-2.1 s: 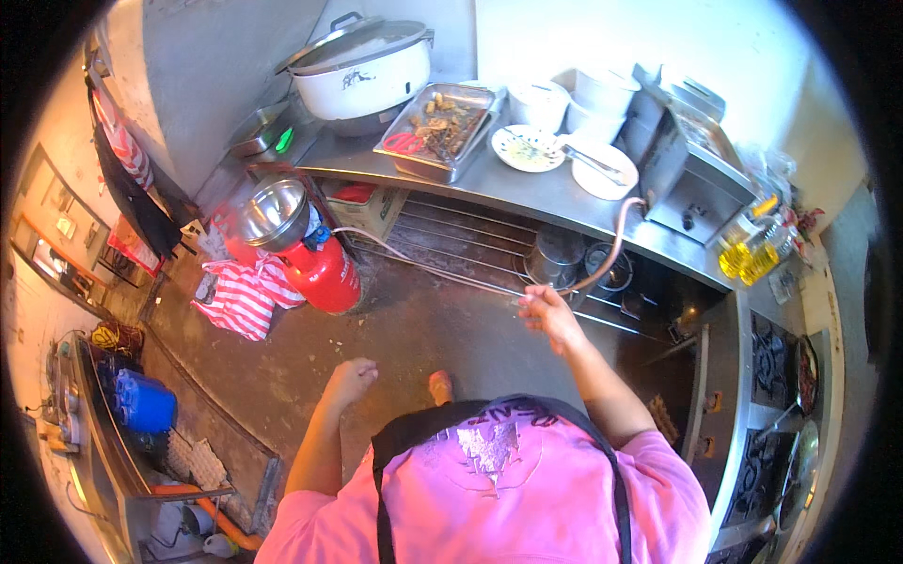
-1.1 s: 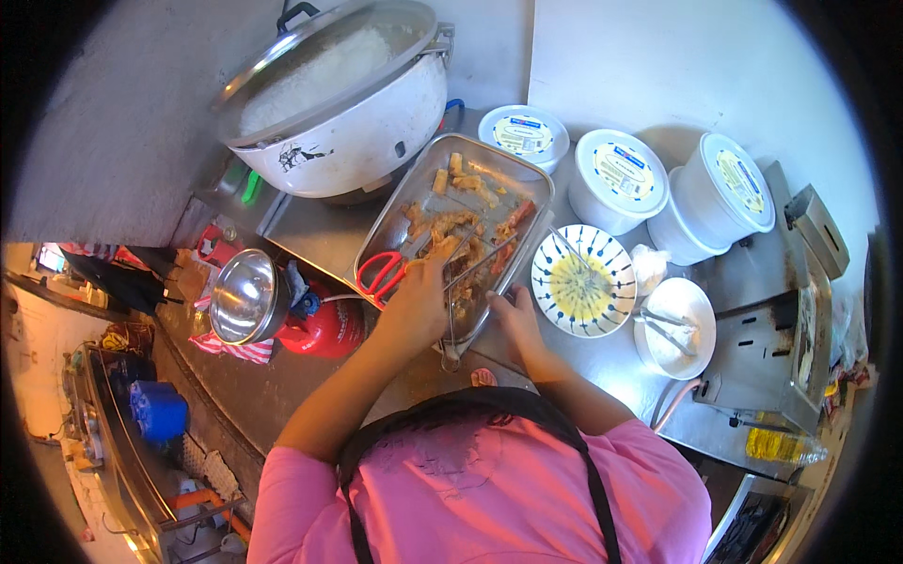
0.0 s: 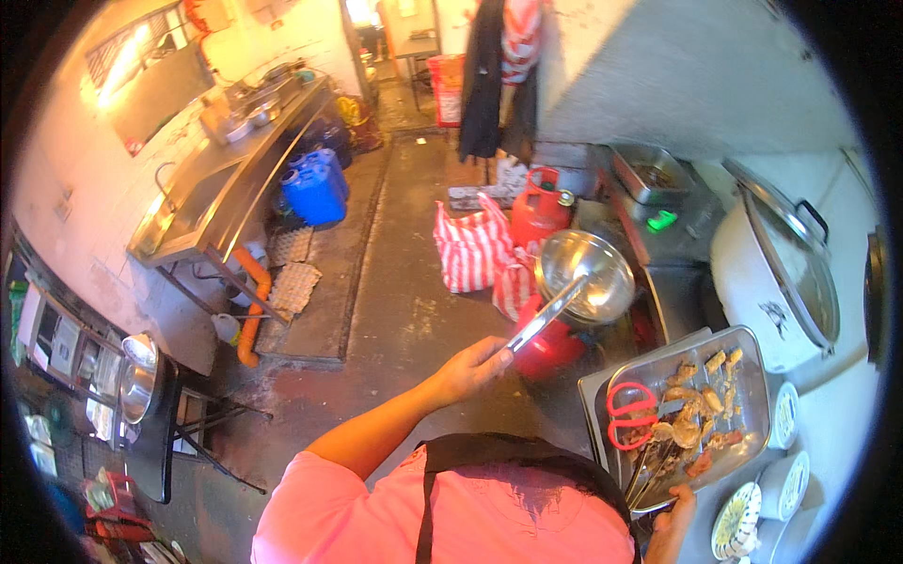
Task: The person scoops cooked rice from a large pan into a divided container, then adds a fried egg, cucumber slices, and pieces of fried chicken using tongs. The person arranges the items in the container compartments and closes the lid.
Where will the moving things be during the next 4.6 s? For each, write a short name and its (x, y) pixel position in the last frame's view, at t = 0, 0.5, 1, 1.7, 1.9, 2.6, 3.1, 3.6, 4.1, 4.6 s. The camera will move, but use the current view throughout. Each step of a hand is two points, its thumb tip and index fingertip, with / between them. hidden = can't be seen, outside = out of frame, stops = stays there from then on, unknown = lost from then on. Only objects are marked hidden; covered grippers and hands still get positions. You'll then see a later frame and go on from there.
steel tray of fried food: (680, 419) (499, 212) (370, 143) (283, 115) (264, 121) (245, 133) stops
steel tongs: (543, 317) (348, 192) (255, 248) (246, 139) (229, 148) (224, 164) stops
fried spring roll: hidden hidden hidden (229, 174) (229, 174) (229, 174) (227, 156) (261, 103) (276, 65) hidden
left hand: (512, 357)/(515, 350) (348, 216)/(354, 221) (264, 248)/(270, 256) (263, 139)/(260, 145) (250, 148)/(245, 151) (244, 157)/(238, 163) stops
right hand: (674, 488)/(679, 471) (539, 256)/(538, 249) (400, 145)/(402, 143) (310, 112)/(306, 114) (286, 117)/(283, 119) (239, 130)/(238, 130) (227, 134)/(225, 135) (253, 76)/(245, 81) (259, 63)/(250, 64) (263, 56)/(257, 59)

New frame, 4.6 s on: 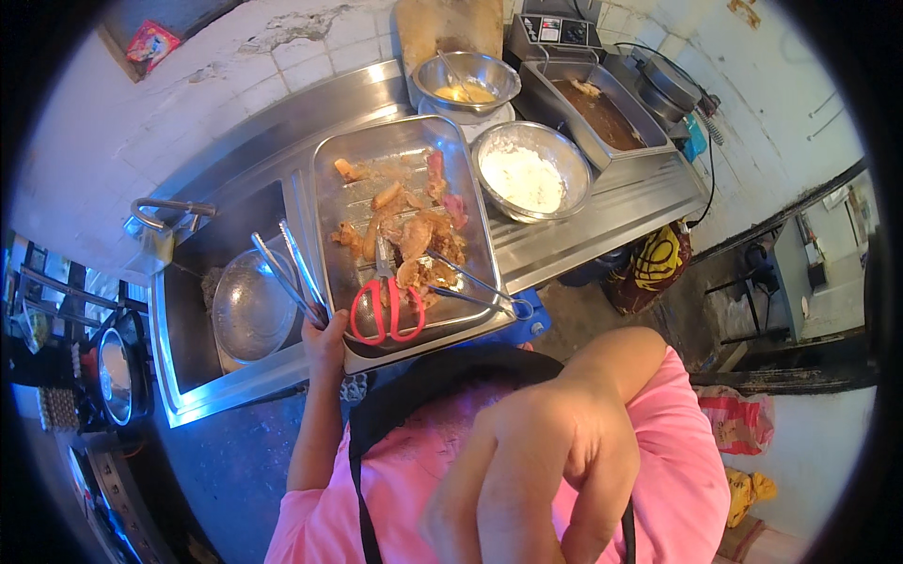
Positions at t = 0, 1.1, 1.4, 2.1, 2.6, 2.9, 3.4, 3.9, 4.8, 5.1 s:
steel tray of fried food: (405, 233) (403, 232) (397, 215) (408, 241) stops
steel tongs: (293, 278) (292, 276) (297, 279) (297, 277) (514, 83) (578, 83) (561, 91) (532, 45) (429, 60) (598, 81)
fried spring roll: hidden hidden (456, 335) (386, 168) hidden hidden hidden hidden hidden hidden
battered fried chicken piece: hidden hidden hidden hidden (578, 87) (578, 87) (578, 87) (556, 55) hidden hidden
left hand: (342, 311)/(336, 297) (340, 314)/(334, 298) (344, 316)/(339, 301) (328, 313)/(322, 301) (497, 101)/(489, 70) (566, 77)/(566, 70) (558, 70)/(552, 70) (511, 42)/(507, 42) (401, 71)/(404, 44) (574, 76)/(582, 65)
right hand: outside outside (436, 343)/(385, 284) (398, 173)/(396, 154) (627, 231)/(626, 214) (660, 307)/(664, 294) (662, 319)/(665, 306) (643, 306)/(644, 300) (596, 297)/(596, 291) (616, 306)/(614, 301)

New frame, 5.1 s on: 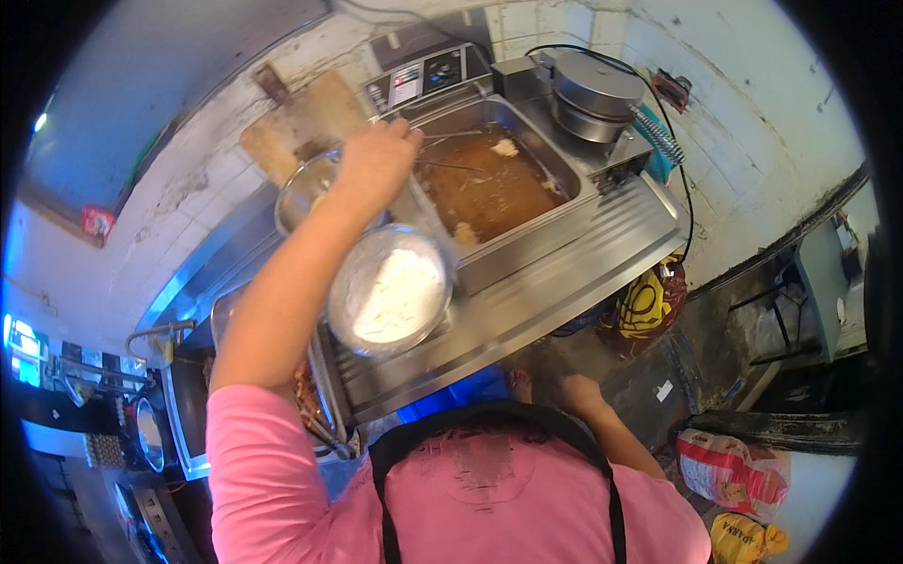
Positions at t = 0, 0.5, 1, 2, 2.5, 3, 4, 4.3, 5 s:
steel tongs: (440, 148) (463, 140) (296, 178) (378, 213) (449, 217) (434, 188) (439, 186) (449, 183) (237, 300)
battered fried chicken piece: (504, 147) (504, 138) (349, 151) hidden hidden hidden hidden hidden hidden
battered fried chicken piece: (464, 233) (464, 233) (464, 233) (464, 233) (466, 228) (471, 183) (475, 176) (485, 172) (267, 258)
left hand: (399, 160)/(410, 137) (443, 143)/(447, 137) (269, 205)/(272, 189) (328, 234)/(340, 205) (421, 206)/(419, 208) (402, 201)/(409, 190) (410, 202)/(418, 187) (420, 198)/(427, 185) (235, 330)/(229, 311)
right hand: (551, 394)/(555, 385) (577, 413)/(570, 408) (559, 399)/(550, 399) (582, 289)/(556, 270) (470, 80)/(467, 68) (440, 75)/(438, 68) (451, 82)/(438, 65) (463, 69)/(440, 52) (456, 180)/(437, 146)

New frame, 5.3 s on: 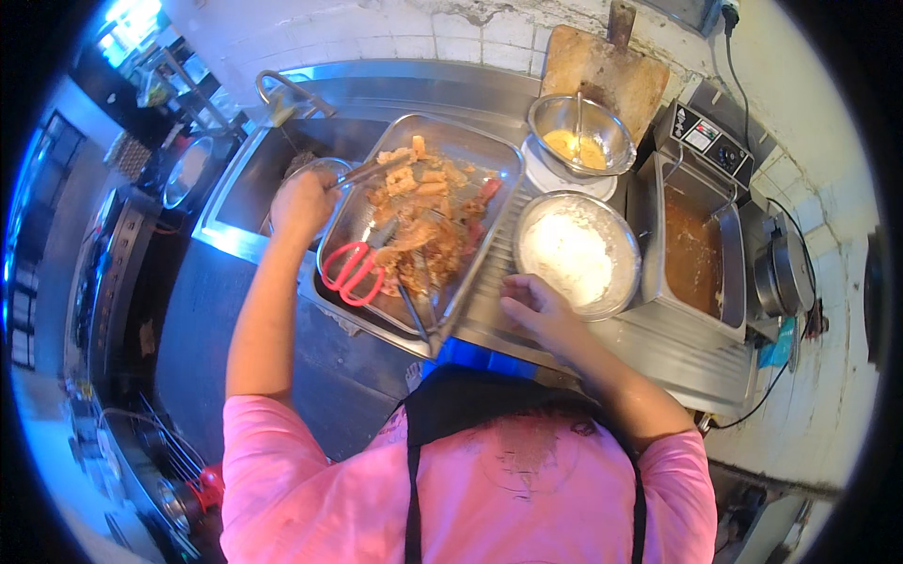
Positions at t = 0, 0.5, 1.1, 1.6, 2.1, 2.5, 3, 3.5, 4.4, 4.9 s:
steel tray of fried food: (420, 226) (421, 233) (307, 315) (203, 316) (158, 290) (140, 264) (152, 208) (166, 207) (167, 198) (167, 198)
steel tongs: (367, 172) (353, 188) (233, 289) (166, 324) (134, 307) (122, 289) (136, 214) (153, 210) (178, 174) (193, 148)
left hand: (333, 195)/(332, 179) (343, 219)/(341, 218) (252, 323)/(256, 321) (183, 343)/(186, 342) (146, 314)/(149, 314) (130, 294)/(133, 294) (137, 231)/(140, 229) (153, 223)/(155, 222) (172, 185)/(174, 184) (185, 160)/(188, 159)
right hand: (506, 302)/(508, 282) (466, 301)/(473, 277) (372, 357)/(372, 335) (250, 326)/(251, 312) (189, 281)/(187, 275) (167, 251)/(167, 248) (173, 220)/(176, 213) (180, 222)/(186, 213) (172, 198)/(174, 195) (162, 204)/(164, 207)

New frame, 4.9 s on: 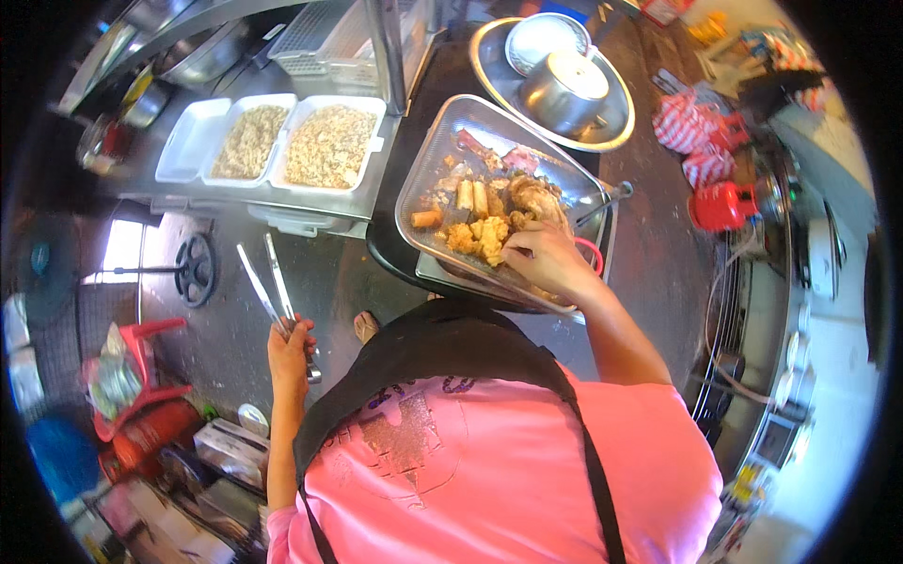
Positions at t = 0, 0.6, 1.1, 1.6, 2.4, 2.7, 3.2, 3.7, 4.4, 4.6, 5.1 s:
steel tongs: (271, 286) (246, 255) (253, 253) (257, 254) (271, 245) (276, 239) (277, 239) (273, 243) (269, 246) (268, 249) (268, 258)
fried spring roll: (464, 196) (464, 196) (464, 177) (464, 161) (468, 158) (484, 142) (400, 450) (425, 385) (458, 295) (508, 132) (472, 148)
left hand: (301, 326)/(299, 319) (264, 296)/(267, 290) (274, 295)/(275, 288) (276, 294)/(278, 288) (288, 285)/(289, 282) (292, 282)/(294, 280) (293, 283)/(295, 281) (289, 284)/(291, 283) (286, 289)/(288, 285) (284, 291)/(286, 287) (286, 298)/(288, 297)
right hand: (507, 257)/(512, 258) (490, 212)/(485, 195) (438, 227)/(430, 211) (463, 179)/(463, 160) (474, 173)/(474, 130) (513, 149)/(489, 124) (456, 451)/(422, 376) unknown

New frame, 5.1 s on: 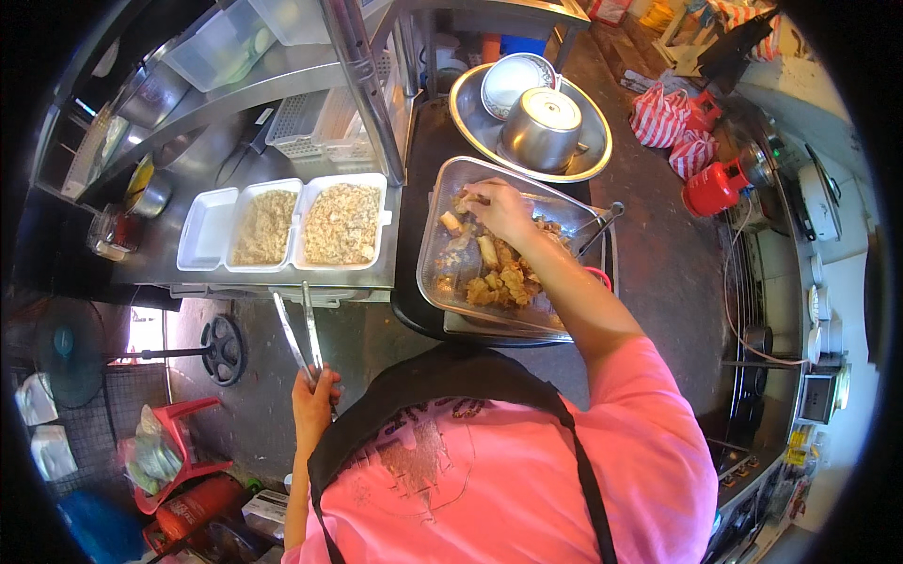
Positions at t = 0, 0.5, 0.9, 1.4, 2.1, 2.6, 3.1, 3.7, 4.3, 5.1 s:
steel tongs: (301, 336) (323, 326) (319, 364) (236, 425) (140, 301) (79, 172) (96, 149) (88, 148) (60, 176) (229, 234)
fried egg: hidden hidden hidden (114, 133) (114, 133) (114, 133) (114, 133) (111, 128) (88, 147) (259, 210)
left hand: (324, 370)/(326, 368) (348, 364)/(346, 363) (348, 396)/(348, 397) (252, 450)/(265, 446) (150, 332)/(154, 326) (76, 187)/(74, 180) (89, 169)/(88, 162) (80, 163)/(81, 158) (48, 211)/(50, 200) (211, 257)/(211, 235)
right hand: (468, 204)/(465, 190) (478, 192)/(470, 184) (473, 178)/(469, 171) (376, 357)/(371, 345) (250, 228)/(255, 216) (123, 94)/(133, 81) (133, 84)/(143, 71) (139, 112)/(145, 99) (386, 374)/(393, 370) (359, 314)/(380, 315)

